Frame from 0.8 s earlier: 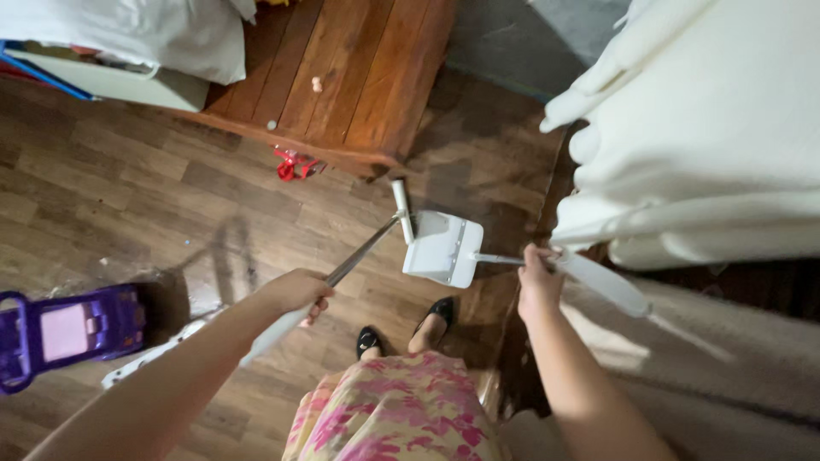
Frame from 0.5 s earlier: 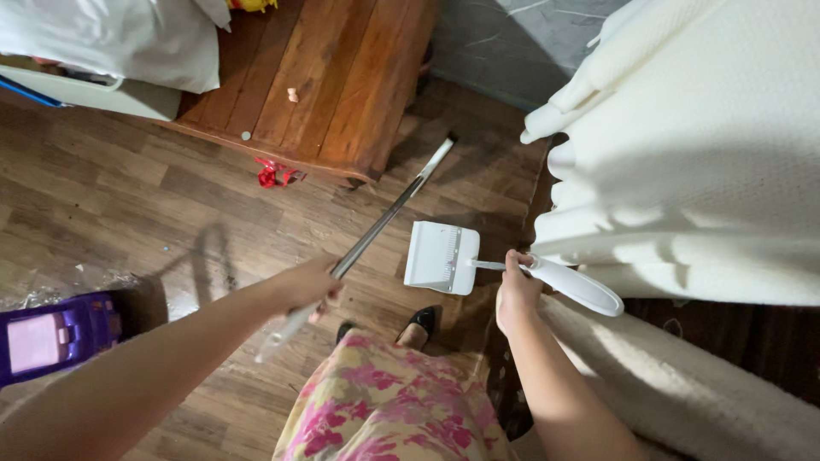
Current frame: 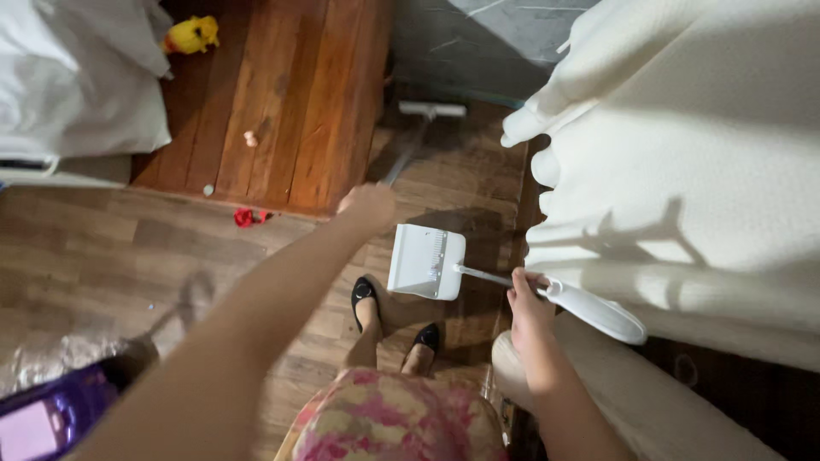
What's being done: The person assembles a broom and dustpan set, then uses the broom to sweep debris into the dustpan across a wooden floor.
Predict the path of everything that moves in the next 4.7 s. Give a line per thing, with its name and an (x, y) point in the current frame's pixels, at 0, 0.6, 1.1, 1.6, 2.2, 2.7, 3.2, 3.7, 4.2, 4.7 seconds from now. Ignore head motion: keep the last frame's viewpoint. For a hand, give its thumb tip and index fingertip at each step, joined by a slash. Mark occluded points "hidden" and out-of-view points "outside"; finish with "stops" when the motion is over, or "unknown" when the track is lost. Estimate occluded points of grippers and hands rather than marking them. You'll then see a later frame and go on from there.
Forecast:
white broom with metal handle: (405, 156) (379, 196) (419, 191) (473, 154) (430, 254) (292, 318) (326, 292) (286, 340) (436, 292) (344, 336)
white long-handled dustpan: (445, 265) (442, 264) (445, 256) (452, 263) (447, 304) (419, 333) (400, 363) (418, 385) (429, 378) (417, 381)
left hand: (385, 208)/(380, 203) (324, 243)/(329, 237) (377, 245)/(381, 235) (461, 194)/(459, 193) (379, 297)/(386, 286) (219, 377)/(243, 342) (276, 345)/(275, 335) (203, 412)/(220, 383) (389, 327)/(392, 316) (272, 405)/(287, 381)
right hand: (518, 274)/(526, 277) (515, 280)/(520, 286) (509, 285)/(509, 292) (510, 304)/(510, 309) (500, 324)/(502, 328) (491, 341)/(495, 345) (492, 386)/(497, 393) (501, 392)/(507, 396) (486, 409)/(490, 410) (485, 397)/(488, 399)

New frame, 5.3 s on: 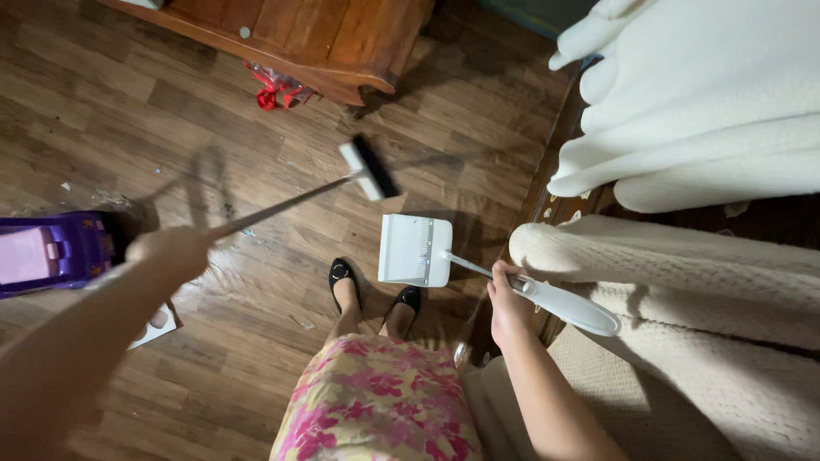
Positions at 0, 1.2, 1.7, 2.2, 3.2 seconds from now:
white broom with metal handle: (282, 206) (273, 189) (375, 244) (246, 264) (115, 332)
white long-handled dustpan: (433, 252) (405, 276) (393, 308) (389, 314) (306, 326)
left hand: (198, 249)/(226, 227) (173, 221)/(200, 204) (313, 251)/(328, 242) (160, 330)/(190, 295) (100, 406)/(110, 364)
right hand: (498, 267)/(499, 271) (467, 315)/(467, 320) (455, 342)/(458, 345) (450, 331)/(458, 334) (306, 339)/(338, 312)

